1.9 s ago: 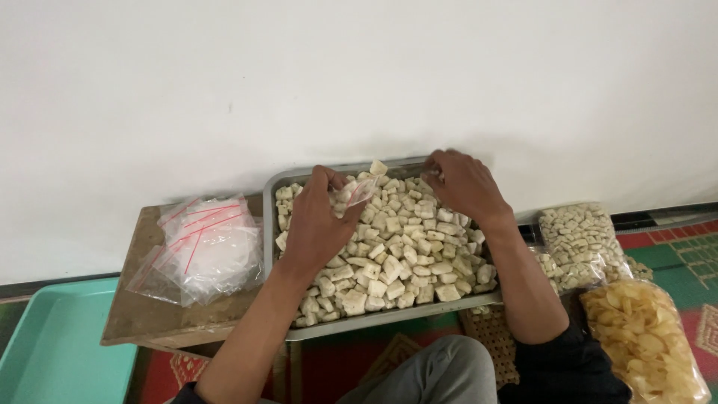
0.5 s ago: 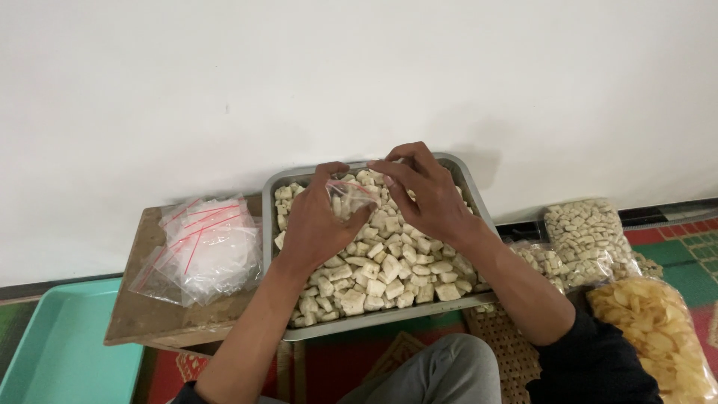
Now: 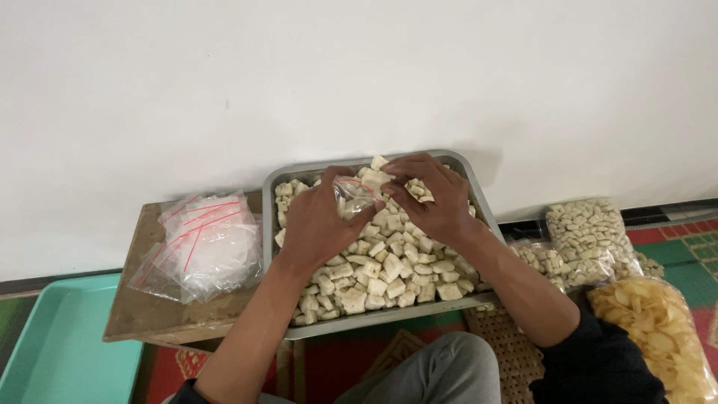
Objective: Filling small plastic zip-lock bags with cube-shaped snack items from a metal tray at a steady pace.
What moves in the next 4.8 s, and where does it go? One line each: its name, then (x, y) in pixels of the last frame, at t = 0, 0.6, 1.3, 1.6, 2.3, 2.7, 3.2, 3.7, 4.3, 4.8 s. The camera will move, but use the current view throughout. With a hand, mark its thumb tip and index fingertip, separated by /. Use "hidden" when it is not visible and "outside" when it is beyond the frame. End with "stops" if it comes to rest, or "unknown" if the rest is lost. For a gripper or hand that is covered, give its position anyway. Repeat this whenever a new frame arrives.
small clear zip-lock bag with red seal: (353, 194) (357, 202) (358, 204) (358, 204) (355, 199) (357, 202) (364, 196) (365, 192) (369, 192) (358, 180)
left hand: (377, 212)/(352, 178) (381, 219)/(360, 183) (382, 223)/(358, 177) (380, 225)/(356, 175) (375, 212)/(356, 174) (371, 219)/(357, 169) (373, 215)/(356, 168) (378, 205)/(357, 170) (380, 209)/(361, 172) (363, 195)/(339, 164)
right hand: (387, 181)/(386, 166) (375, 202)/(374, 193) (370, 198)/(369, 194) (371, 199)/(368, 195) (374, 198)/(365, 184) (374, 196)/(368, 193) (368, 202)/(372, 183) (379, 182)/(379, 174) (383, 176)/(380, 174) (413, 152)/(412, 159)

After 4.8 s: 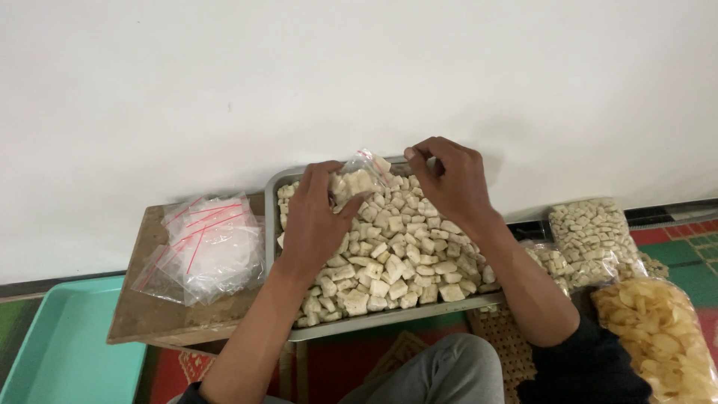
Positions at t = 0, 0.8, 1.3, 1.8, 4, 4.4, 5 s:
small clear zip-lock bag with red seal: (359, 180) (361, 181) (363, 184) (367, 189) (389, 150) (416, 86) (380, 163)
pale snack cube: hidden (413, 172) (392, 168) (374, 179) hidden hidden hidden
left hand: (364, 194)/(340, 163) (374, 195)/(346, 166) (370, 202)/(350, 171) (374, 207)/(360, 175) (512, 372)/(514, 333) outside (380, 196)/(371, 142)
right hand: (414, 151)/(413, 159) (414, 163)/(409, 157) (405, 174)/(401, 160) (390, 182)/(385, 172) (410, 142)/(406, 132) (430, 75)/(435, 68) (399, 148)/(395, 142)

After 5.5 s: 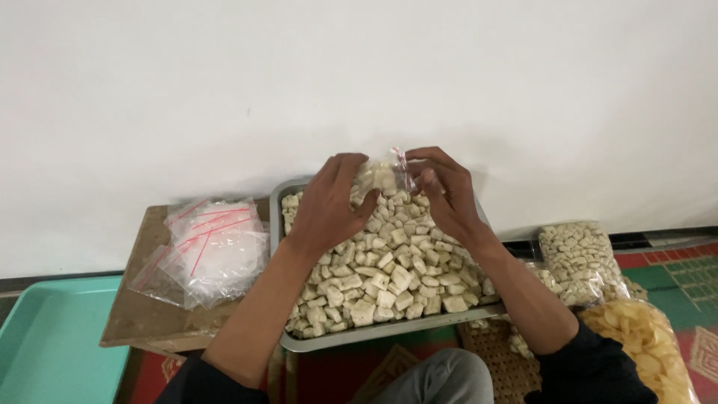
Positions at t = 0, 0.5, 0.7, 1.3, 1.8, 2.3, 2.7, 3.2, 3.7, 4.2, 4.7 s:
small clear zip-lock bag with red seal: (381, 175) (369, 164) (365, 161) (369, 166) (368, 167) (368, 167) (371, 169) (375, 176) stops
pale snack cube: hidden hidden hidden hidden hidden hidden (411, 149) (389, 168) stops
left hand: (377, 190)/(368, 155) (369, 176)/(357, 146) (367, 176)/(348, 146) (374, 182)/(358, 144) (368, 179)/(358, 145) (371, 183)/(360, 148) (369, 183)/(363, 150) (370, 191)/(372, 159) (376, 194)/(372, 156) (369, 191)/(369, 157) (370, 189)/(372, 163)
right hand: (410, 173)/(403, 170) (416, 165)/(410, 159) (397, 181)/(386, 172) (393, 192)/(392, 182) (394, 187)/(395, 177) (391, 193)/(396, 176) (415, 160)/(416, 142) (398, 177)/(399, 163) (392, 183)/(395, 174) (393, 182)/(391, 166) (392, 184)/(392, 175)

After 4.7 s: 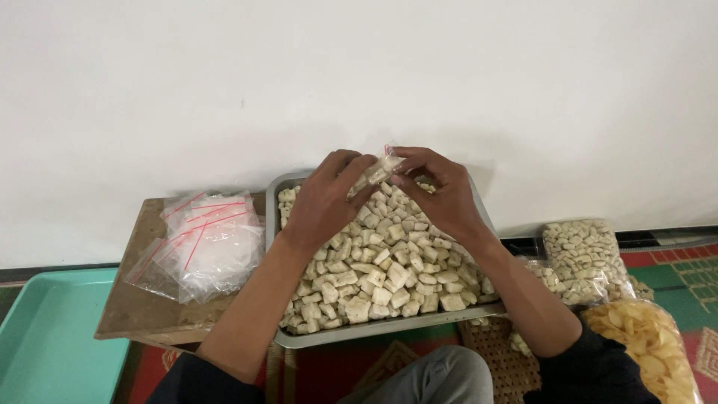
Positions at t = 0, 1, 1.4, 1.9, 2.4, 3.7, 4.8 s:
left hand: (372, 184)/(375, 157) (378, 188)/(374, 157) (381, 196)/(376, 163) (381, 193)/(377, 160) (376, 190)/(372, 155) (379, 186)/(374, 150) (386, 195)/(369, 150)
right hand: (396, 179)/(396, 169) (391, 179)/(389, 164) (394, 176)/(391, 172) (391, 178)/(387, 172) (384, 185)/(380, 174) (391, 177)/(392, 173) (400, 172)/(399, 164)

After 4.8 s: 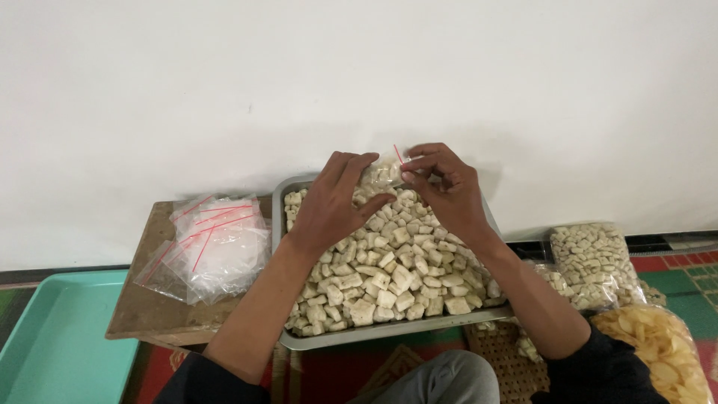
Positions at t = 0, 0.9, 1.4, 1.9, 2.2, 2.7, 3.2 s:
right hand: (408, 174)/(406, 166) (403, 176)/(402, 169) (408, 175)/(407, 170) (405, 176)/(403, 171) (409, 172)/(409, 169) (399, 192)/(404, 167) (403, 188)/(410, 182)

